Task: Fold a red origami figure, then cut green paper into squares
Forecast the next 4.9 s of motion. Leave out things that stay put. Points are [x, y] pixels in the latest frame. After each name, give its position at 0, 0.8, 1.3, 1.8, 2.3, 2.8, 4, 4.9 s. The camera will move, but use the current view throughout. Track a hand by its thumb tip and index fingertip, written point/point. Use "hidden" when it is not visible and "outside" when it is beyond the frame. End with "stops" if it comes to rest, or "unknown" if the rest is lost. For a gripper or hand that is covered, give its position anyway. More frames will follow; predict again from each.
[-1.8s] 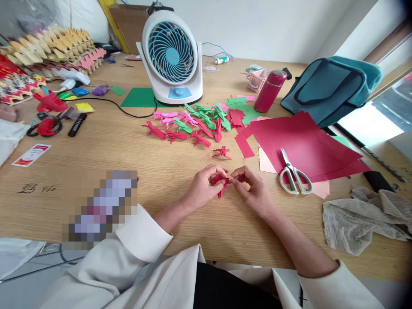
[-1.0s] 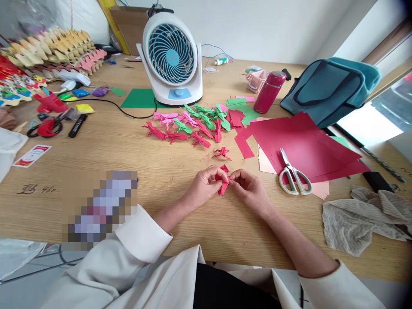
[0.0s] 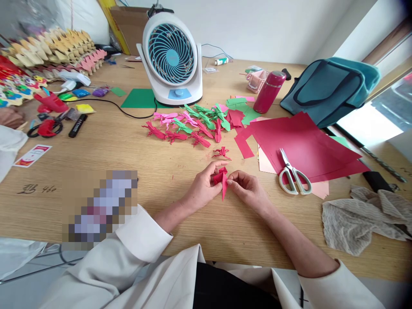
partly folded red origami figure: [222, 179] [226, 174] [230, 175] [228, 174] [227, 175] [228, 174] [232, 172] [237, 172]
left hand: [227, 183]/[228, 163] [230, 185]/[231, 170] [230, 185]/[225, 186] [229, 183]/[226, 184] [227, 184]/[226, 182] [226, 182]/[224, 183] stops

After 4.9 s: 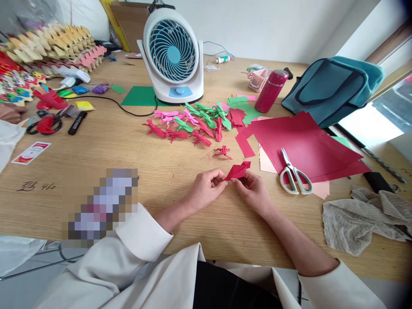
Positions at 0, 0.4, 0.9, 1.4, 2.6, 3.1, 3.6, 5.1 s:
partly folded red origami figure: [238, 171] [238, 171] [235, 172] [233, 171] [231, 175] [229, 176] [232, 177] [227, 187]
left hand: [228, 182]/[225, 185] [228, 183]/[227, 185] [229, 182]/[227, 182] [228, 179]/[227, 179] [238, 192]/[231, 180] [222, 184]/[229, 177] [221, 187]/[231, 186] [233, 179]/[234, 189]
right hand: [231, 178]/[229, 179] [229, 180]/[229, 179] [234, 178]/[233, 182] [232, 178]/[234, 187] [237, 174]/[235, 171] [236, 174]/[235, 176] [235, 174]/[237, 178] [233, 180]/[235, 181]

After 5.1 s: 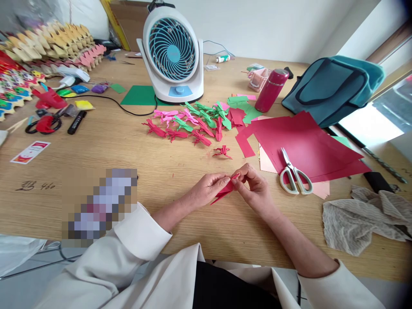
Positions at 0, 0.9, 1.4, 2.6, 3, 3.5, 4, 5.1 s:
partly folded red origami figure: [227, 187] [229, 187] [228, 196] [223, 187] [222, 190] [225, 180] [227, 183] [228, 176]
left hand: [233, 179]/[234, 189] [235, 182]/[241, 185] [237, 184]/[242, 188] [234, 184]/[238, 185] [233, 184]/[233, 191] [232, 183]/[237, 173] [231, 181]/[237, 178] [231, 179]/[227, 175]

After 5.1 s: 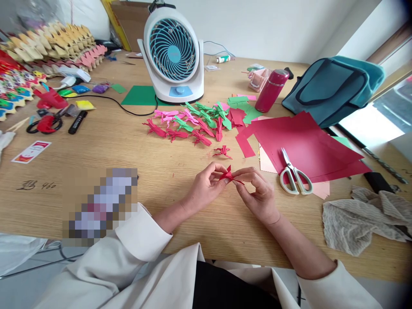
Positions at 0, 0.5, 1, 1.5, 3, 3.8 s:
left hand: [231, 179]/[227, 175] [227, 179]/[226, 176] [227, 180]/[224, 179] [226, 178]/[222, 182] [226, 180]/[229, 181] [227, 182]/[227, 187]
right hand: [237, 183]/[235, 183] [235, 187]/[231, 186] [235, 187]/[230, 187] [232, 188]/[227, 189] [234, 179]/[232, 181] [234, 182]/[232, 185]

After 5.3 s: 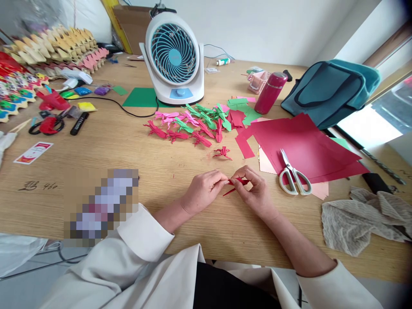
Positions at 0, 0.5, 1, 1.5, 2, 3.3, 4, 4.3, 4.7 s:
partly folded red origami figure: [236, 183] [238, 181] [237, 179] [238, 175] [238, 171] [227, 184] [224, 181] [223, 181] [220, 180]
left hand: [227, 181]/[228, 185] [225, 181]/[227, 185] [224, 181]/[226, 186] [225, 180]/[224, 186] [232, 181]/[230, 185] [232, 180]/[227, 183] [227, 172]/[221, 176] [227, 172]/[221, 175] [232, 184]/[227, 184]
right hand: [234, 180]/[234, 183] [235, 178]/[235, 182] [235, 176]/[237, 180] [238, 174]/[241, 161] [235, 176]/[230, 179] [224, 186]/[228, 198] [224, 189]/[229, 198] [224, 190]/[236, 200] [220, 194]/[231, 202]

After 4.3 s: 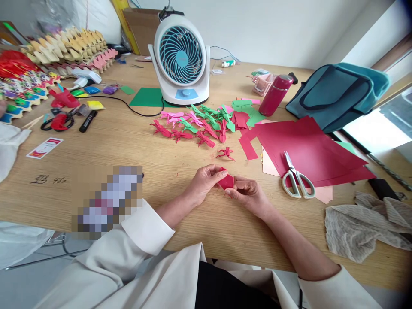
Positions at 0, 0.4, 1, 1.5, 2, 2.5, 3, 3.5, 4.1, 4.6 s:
partly folded red origami figure: [226, 181] [223, 180] [223, 180] [230, 178] [230, 176] stops
left hand: [230, 172]/[224, 175] [235, 184]/[230, 184] [233, 178]/[230, 181] [233, 179]/[227, 183] [232, 176]/[227, 178] [229, 171]/[222, 175] [228, 170]/[220, 176] [228, 170]/[220, 177] [232, 175]/[225, 179] [230, 172]/[223, 182]
right hand: [226, 190]/[238, 200] [223, 193]/[233, 202] [225, 190]/[230, 201] [227, 187]/[229, 191] [228, 186]/[232, 194] [228, 185]/[235, 194] [227, 187]/[238, 195] [228, 187]/[237, 198] stops

